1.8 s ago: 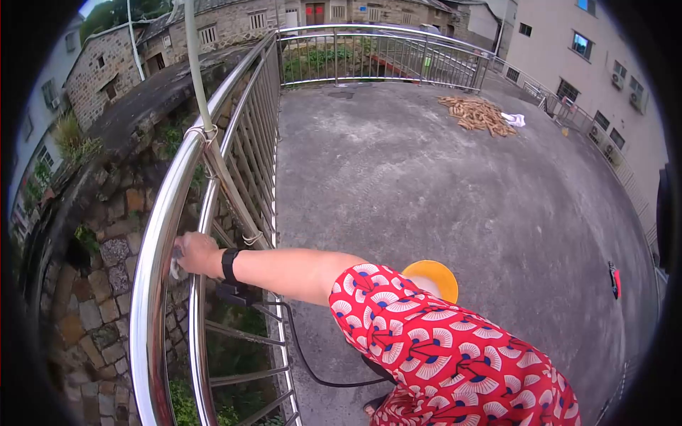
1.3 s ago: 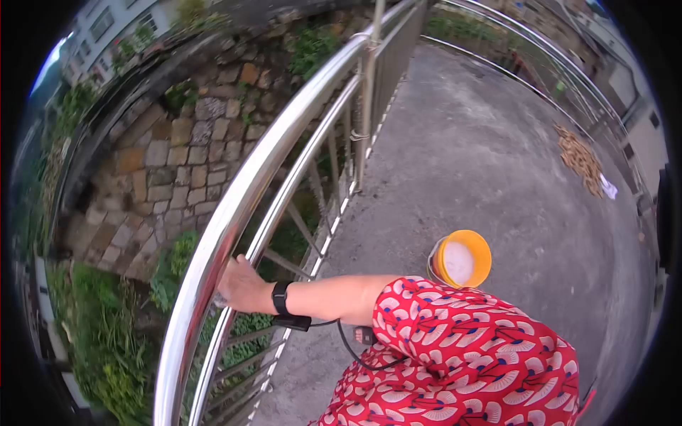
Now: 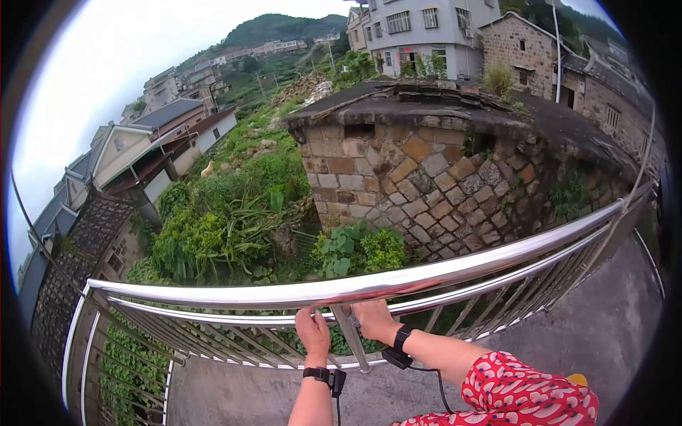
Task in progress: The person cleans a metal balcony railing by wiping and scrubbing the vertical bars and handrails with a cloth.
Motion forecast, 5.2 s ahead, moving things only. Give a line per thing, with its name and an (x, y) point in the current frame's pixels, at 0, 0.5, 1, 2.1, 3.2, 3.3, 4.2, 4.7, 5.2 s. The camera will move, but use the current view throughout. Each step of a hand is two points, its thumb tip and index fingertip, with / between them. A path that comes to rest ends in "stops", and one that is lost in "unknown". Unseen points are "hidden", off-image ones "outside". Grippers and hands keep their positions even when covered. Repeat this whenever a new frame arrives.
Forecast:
grey cleaning cloth: (355, 318) (427, 307) (534, 264) (446, 333) (451, 310) (453, 313) (441, 332) (440, 333) (424, 333)
left hand: (318, 312)/(312, 306) (324, 308)/(320, 305) (306, 309)/(304, 306) (286, 328)/(281, 322) (279, 368)/(272, 359) (281, 368)/(273, 360) (290, 367)/(280, 358) (296, 364)/(285, 353) (304, 313)/(293, 295)
right hand: (364, 317)/(353, 306) (434, 303)/(431, 295) (531, 274)/(542, 258) (438, 343)/(454, 333) (455, 309)/(451, 303) (456, 315)/(455, 308) (446, 328)/(446, 327) (438, 344)/(436, 338) (431, 340)/(428, 329)

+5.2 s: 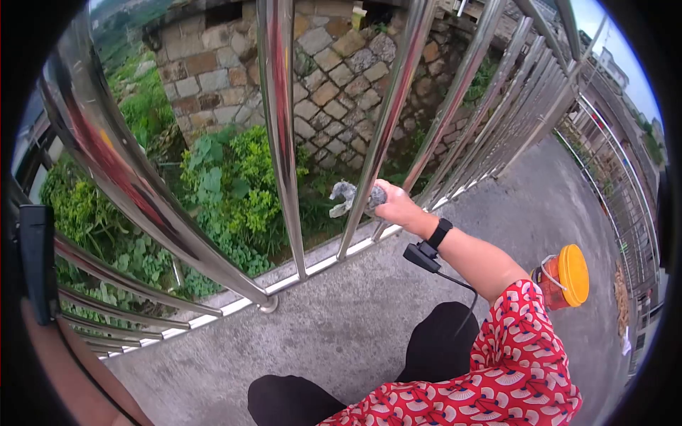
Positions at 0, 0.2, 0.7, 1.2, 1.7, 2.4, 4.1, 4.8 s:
grey cleaning cloth: (357, 197) (394, 112) (412, 21) (330, 244) (341, 211) (358, 94) hidden (289, 236)
right hand: (377, 208)/(364, 187) (415, 121)/(403, 97) (420, 37)/(404, 12) (336, 255)/(344, 235) (344, 222)/(350, 200) (390, 93)/(352, 63) unknown

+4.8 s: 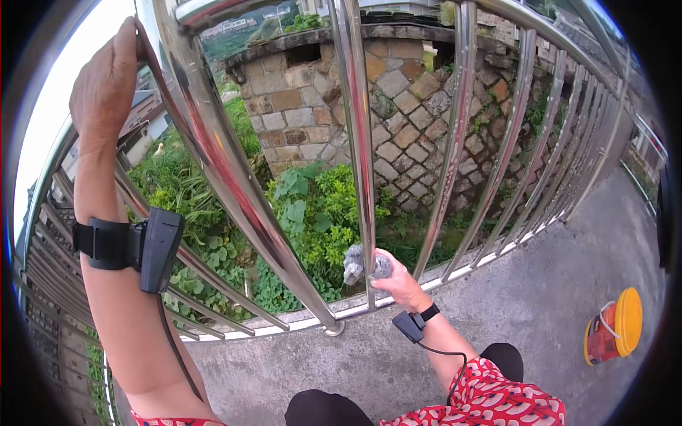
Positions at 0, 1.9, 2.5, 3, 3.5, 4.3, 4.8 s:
grey cleaning cloth: (364, 264) hidden (366, 275) (330, 304) (337, 304) (221, 76) (246, 45)

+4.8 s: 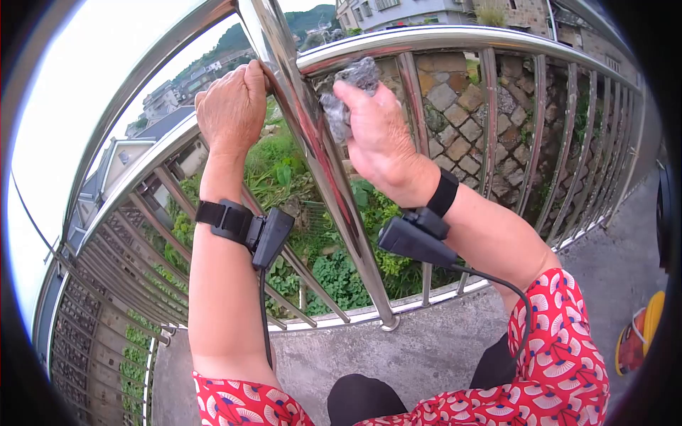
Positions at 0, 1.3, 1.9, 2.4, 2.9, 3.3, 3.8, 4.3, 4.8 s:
grey cleaning cloth: (350, 94) (429, 218) (432, 80) (464, 67) (529, 83) (507, 71) (501, 69) (498, 61) (387, 145)
left hand: (254, 61)/(256, 84) (253, 61)/(252, 81) (255, 61)/(251, 81) (254, 60)/(251, 83) (253, 61)/(250, 81) (254, 62)/(250, 81) (248, 67)/(244, 73) (249, 67)/(247, 75) (219, 190)/(191, 174)
right hand: (340, 82)/(335, 78) (438, 241)/(438, 212) (423, 77)/(423, 63) (460, 53)/(457, 52) (534, 78)/(529, 76) (496, 56)/(495, 53) (497, 70)/(504, 53) (496, 64)/(505, 53) (413, 166)/(400, 140)

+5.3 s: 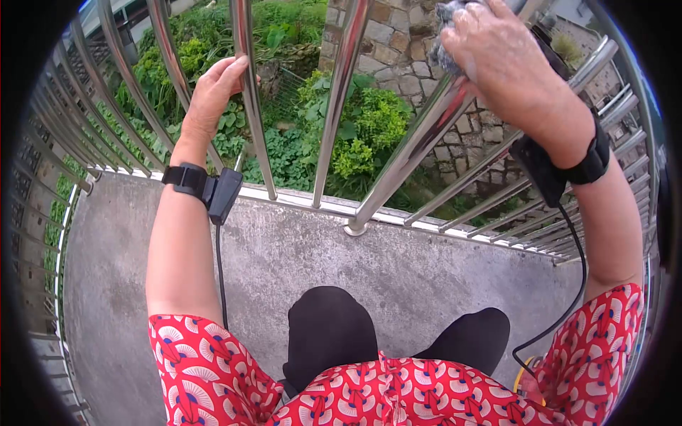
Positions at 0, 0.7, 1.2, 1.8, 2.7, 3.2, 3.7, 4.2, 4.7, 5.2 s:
grey cleaning cloth: (450, 37) (359, 192) outside outside outside (328, 147) (321, 160) outside (339, 63) (310, 157)
left hand: (249, 57)/(244, 56) (271, 65)/(267, 76) (268, 67)/(261, 79) (269, 68)/(261, 78) (268, 68)/(259, 79) (266, 62)/(259, 75) (265, 64)/(258, 76) (270, 67)/(263, 80) (256, 64)/(267, 78) (259, 67)/(267, 80)
right hand: (467, 61)/(458, 43) (355, 212)/(359, 206) (469, 13)/(478, 14) unknown

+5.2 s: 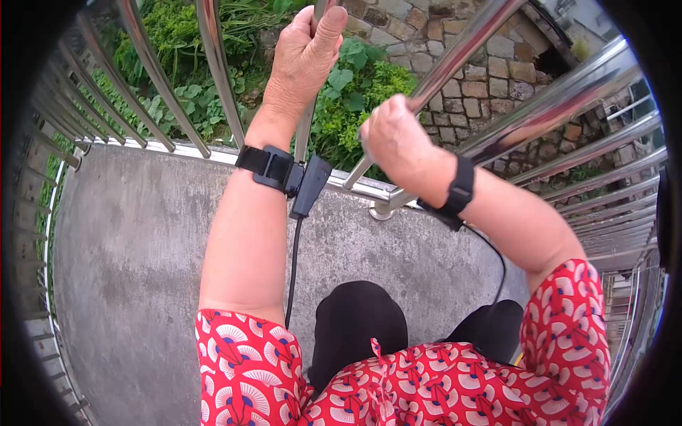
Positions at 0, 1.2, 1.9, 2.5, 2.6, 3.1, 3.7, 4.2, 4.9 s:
left hand: (339, 9)/(338, 30) (329, 12)/(324, 34) (321, 13)/(317, 34) (321, 10)/(322, 31) (320, 9)/(320, 31) (318, 8)/(319, 33) (308, 19)/(305, 43) (323, 221)/(307, 219) outside

